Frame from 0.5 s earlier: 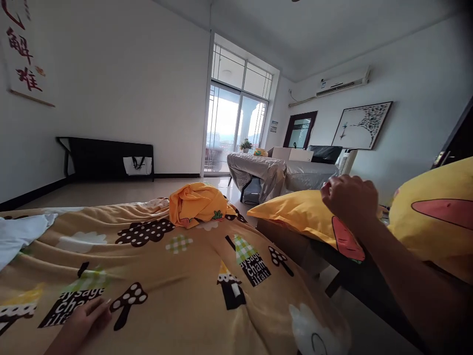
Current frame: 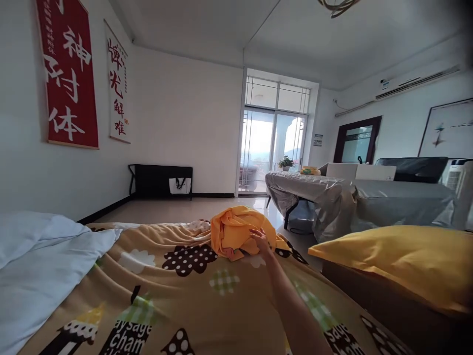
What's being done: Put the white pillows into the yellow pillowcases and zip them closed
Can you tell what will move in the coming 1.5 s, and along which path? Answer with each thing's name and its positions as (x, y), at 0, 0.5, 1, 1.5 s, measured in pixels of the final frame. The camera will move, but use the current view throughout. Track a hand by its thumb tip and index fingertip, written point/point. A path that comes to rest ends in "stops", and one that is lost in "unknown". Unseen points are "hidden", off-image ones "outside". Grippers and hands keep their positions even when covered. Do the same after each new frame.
yellow carrot-print pillowcase: (238, 231) (231, 234) (276, 231) hidden
right hand: (247, 232)/(247, 229) (240, 212)/(233, 206) (311, 133)/(288, 84) unknown

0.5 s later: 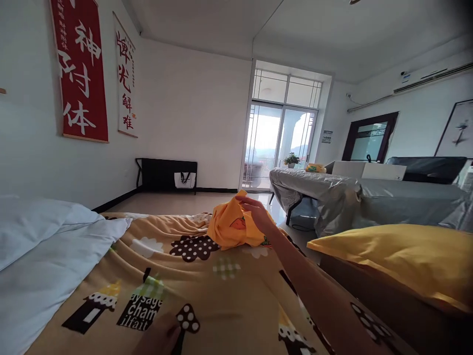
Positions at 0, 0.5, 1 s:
yellow carrot-print pillowcase: (234, 223) (271, 215) (317, 201)
left hand: (179, 323)/(177, 339) (214, 341)/(178, 287) (205, 319)/(201, 286)
right hand: (243, 204)/(236, 199) (303, 137)/(287, 95) unknown

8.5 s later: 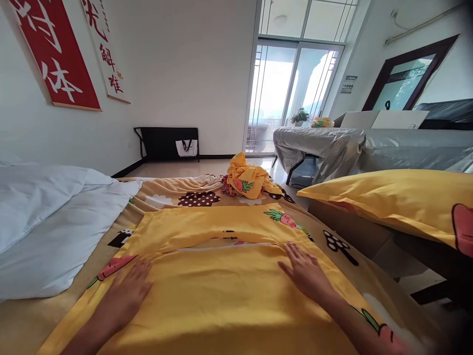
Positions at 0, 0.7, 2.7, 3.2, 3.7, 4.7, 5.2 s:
yellow carrot-print pillowcase: (220, 276) (216, 276) (214, 275) (210, 272) (217, 260) (213, 246) (215, 245)
right hand: (279, 265)/(280, 248) (275, 265)/(274, 252) (213, 290)/(212, 264) (280, 260)/(279, 246) (220, 229)/(215, 230) (275, 198)/(276, 198) (235, 208)/(232, 203)

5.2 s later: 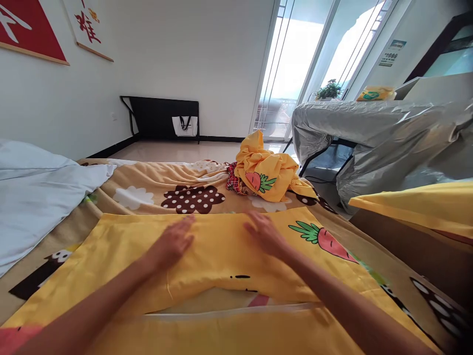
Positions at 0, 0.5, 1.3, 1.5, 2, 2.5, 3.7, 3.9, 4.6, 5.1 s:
left hand: (191, 235)/(195, 220) (151, 234)/(157, 225) (191, 236)/(190, 240) (191, 227)/(191, 231) (188, 228)/(191, 229) (188, 224)/(188, 229) (192, 227)/(191, 228) (191, 227)/(192, 229) (189, 216)/(190, 217) (207, 240)/(209, 227)
right hand: (247, 223)/(242, 212) (281, 231)/(276, 221) (240, 235)/(239, 237) (239, 227)/(236, 229) (236, 226)/(231, 227) (238, 217)/(235, 224) (235, 224)/(233, 226) (234, 223)/(232, 224) (238, 215)/(234, 215) (212, 241)/(209, 230)

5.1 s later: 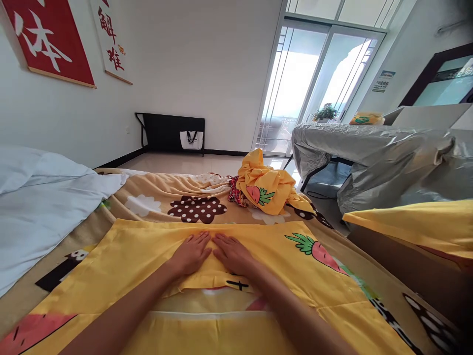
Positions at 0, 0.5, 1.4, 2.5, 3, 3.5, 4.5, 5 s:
yellow carrot-print pillowcase: (211, 308) (210, 304) (210, 306) (208, 293) (214, 300) (210, 304) (209, 327) (218, 292)
left hand: (210, 247)/(212, 235) (127, 244)/(129, 234) (155, 242)/(160, 229) unknown
right hand: (214, 248)/(212, 238) (290, 245)/(291, 233) (277, 245)/(276, 230) (311, 282)/(305, 261) (226, 257)/(220, 241) (296, 243)/(298, 231) outside (217, 332)/(214, 324)

